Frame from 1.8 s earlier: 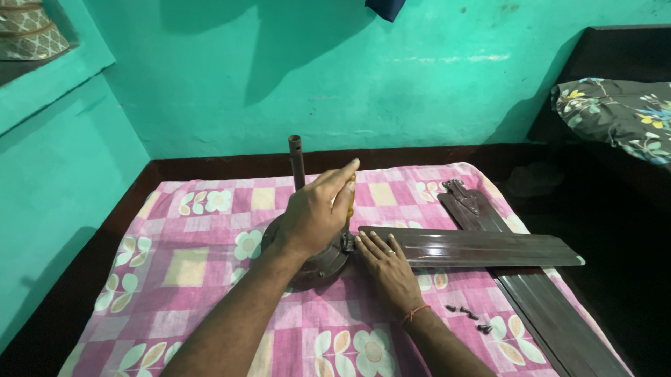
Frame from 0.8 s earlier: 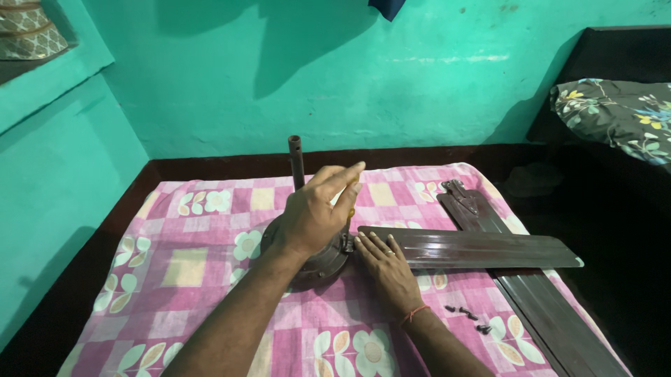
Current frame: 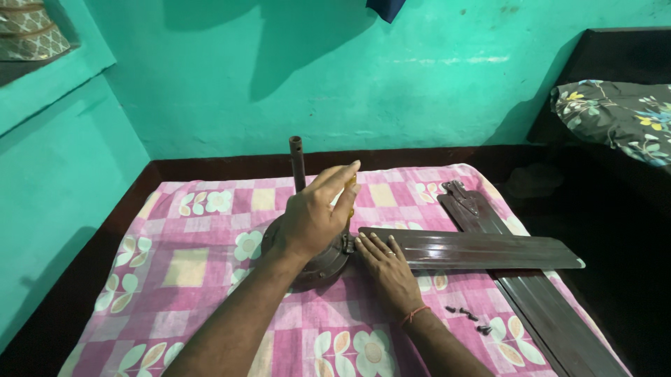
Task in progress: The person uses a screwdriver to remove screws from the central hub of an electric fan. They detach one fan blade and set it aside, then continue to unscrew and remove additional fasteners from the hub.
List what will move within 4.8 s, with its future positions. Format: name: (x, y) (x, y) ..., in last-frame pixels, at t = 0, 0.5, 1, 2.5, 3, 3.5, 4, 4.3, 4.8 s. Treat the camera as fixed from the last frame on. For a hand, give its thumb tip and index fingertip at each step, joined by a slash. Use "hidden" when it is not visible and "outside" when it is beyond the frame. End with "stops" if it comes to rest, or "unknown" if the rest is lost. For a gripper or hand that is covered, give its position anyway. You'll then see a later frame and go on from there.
yellow-handled screwdriver: (351, 210) (349, 209) (351, 210) (349, 208) (353, 210) (335, 205) (332, 203) stops
small dark screw: (347, 250) (346, 250) (348, 250) (346, 247) (350, 248) hidden hidden hidden (453, 306)
left hand: (357, 184)/(357, 163) (355, 183)/(355, 163) (360, 189)/(357, 169) (358, 188)/(355, 165) (359, 190)/(358, 167) (340, 183)/(335, 161) (336, 183)/(332, 162) (335, 183)/(330, 161) (331, 180)/(325, 158)
right hand: (372, 267)/(358, 236) (372, 267)/(357, 236) (372, 269)/(357, 236) (365, 274)/(358, 239) (353, 258)/(353, 241) (348, 252)/(349, 242) (398, 259)/(402, 248) (458, 296)/(459, 284) (434, 295)/(434, 238)

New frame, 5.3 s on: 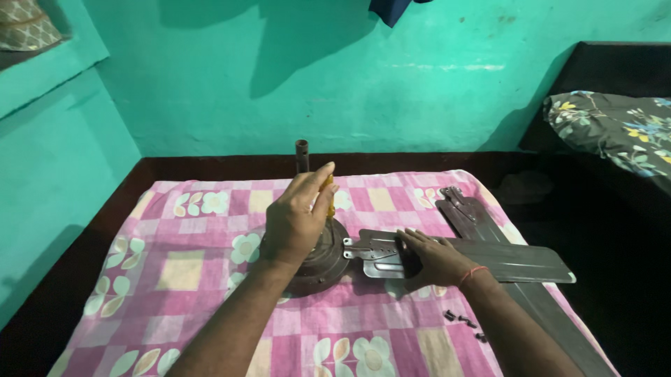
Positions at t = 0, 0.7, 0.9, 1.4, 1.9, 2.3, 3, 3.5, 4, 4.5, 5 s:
yellow-handled screwdriver: (330, 208) (334, 207) (336, 207) (331, 204) (331, 207) (317, 205) (298, 224) (304, 237) (315, 237) (319, 240) (322, 242)
dark brown fan blade: (461, 260) (505, 258) (532, 269) (513, 268) (502, 270) stops
left hand: (335, 186)/(330, 162) (340, 187)/(338, 166) (342, 187)/(340, 166) (336, 185)/(334, 165) (335, 186)/(331, 165) (320, 193)/(313, 164) (301, 211)/(293, 180) (308, 226)/(305, 194) (317, 225)/(319, 195) (316, 230)/(323, 196) (324, 228)/(332, 200)
right hand: (404, 295)/(401, 229) (436, 260)/(450, 205) (458, 245)/(487, 216) (453, 244)/(491, 232) (432, 234)/(453, 211) (350, 248)/(355, 236) (346, 243)/(342, 245) (345, 245)/(343, 244) (332, 283)/(328, 273) (323, 294)/(322, 279) (320, 295)/(321, 281)

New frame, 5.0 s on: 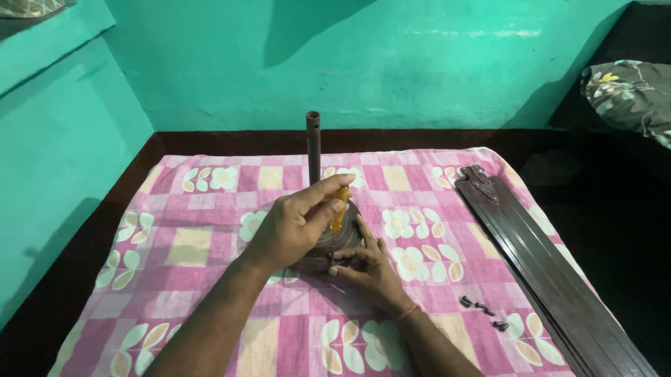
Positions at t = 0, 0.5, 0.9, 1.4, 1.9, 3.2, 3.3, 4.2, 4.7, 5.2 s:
yellow-handled screwdriver: (337, 221) (336, 220) (348, 209) (340, 205) (339, 207) (333, 218) (333, 210) (333, 216) stops
left hand: (340, 206)/(348, 176) (345, 209)/(345, 177) (356, 214)/(359, 181) (352, 210)/(354, 175) (350, 211)/(352, 177) (343, 205)/(343, 180) (340, 200)/(341, 173) (343, 205)/(342, 180) (334, 197)/(341, 173) (338, 201)/(340, 177)

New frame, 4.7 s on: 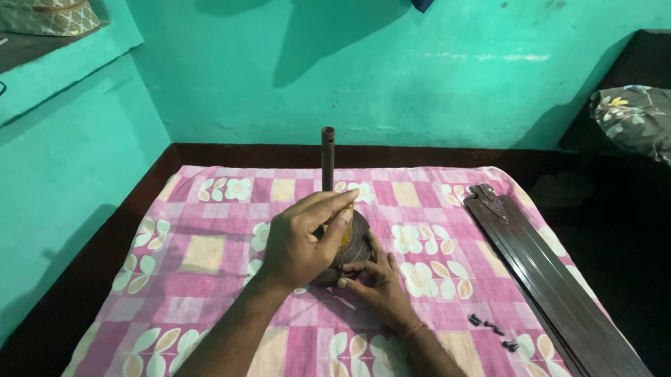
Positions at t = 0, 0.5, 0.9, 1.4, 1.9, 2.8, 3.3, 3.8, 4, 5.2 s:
yellow-handled screwdriver: (346, 232) (345, 233) (345, 230) (346, 233) (347, 232) (351, 231) (351, 229) (363, 234) (365, 238) (295, 227)
round fan hub with rod: (327, 247) (327, 248) (327, 248) (326, 247) (327, 246) (328, 246) (330, 250) (340, 252) (340, 252) (326, 248)
small dark screw: (341, 273) (341, 273) (341, 271) (340, 269) (340, 269) (341, 267) (345, 265) hidden hidden (488, 360)
left hand: (350, 212)/(356, 190) (352, 216)/(355, 194) (353, 217)/(354, 192) (353, 206)/(356, 187) (355, 215)/(355, 193) (354, 212)/(359, 188) (361, 211)/(359, 184) (364, 211)/(362, 187) (367, 213)/(364, 187) (293, 205)/(288, 182)
right hand: (342, 286)/(344, 272) (341, 283)/(343, 270) (339, 281)/(345, 266) (339, 278)/(345, 264) (339, 280)/(346, 264) (342, 277)/(344, 267) (346, 275)/(347, 266) (469, 337)/(467, 331) (489, 358)/(487, 354) (372, 240)/(366, 245)

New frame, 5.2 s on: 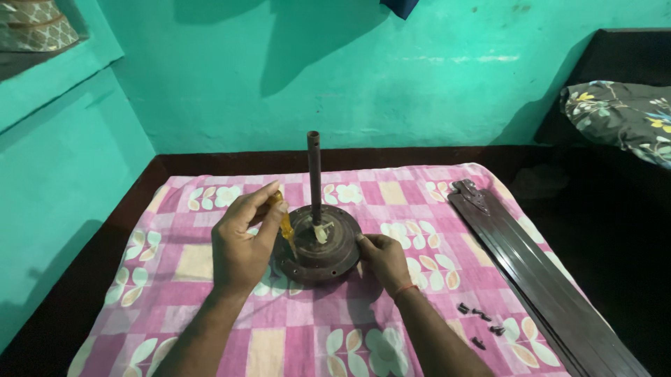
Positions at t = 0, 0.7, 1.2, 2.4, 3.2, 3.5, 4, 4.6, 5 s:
yellow-handled screwdriver: (286, 226) (303, 225) (319, 221) (353, 218) (351, 220) (353, 221) (353, 221) (359, 221) (360, 223)
round fan hub with rod: (318, 245) (319, 244) (322, 246) (331, 247) (330, 248) stops
left hand: (282, 206)/(277, 183) (298, 205)/(294, 181) (317, 205)/(312, 180) (349, 197)/(349, 176) (349, 199)/(349, 178) (353, 201)/(352, 180) (354, 200)/(355, 180) (358, 207)/(365, 183) (366, 209)/(367, 185)
right hand: (361, 236)/(356, 242) (354, 259)/(353, 268) (373, 251)/(367, 257) (364, 266)/(355, 252) (362, 271)/(357, 255) (362, 271)/(357, 258) (363, 272)/(357, 260) (364, 268)/(362, 245) (364, 269)/(358, 254)

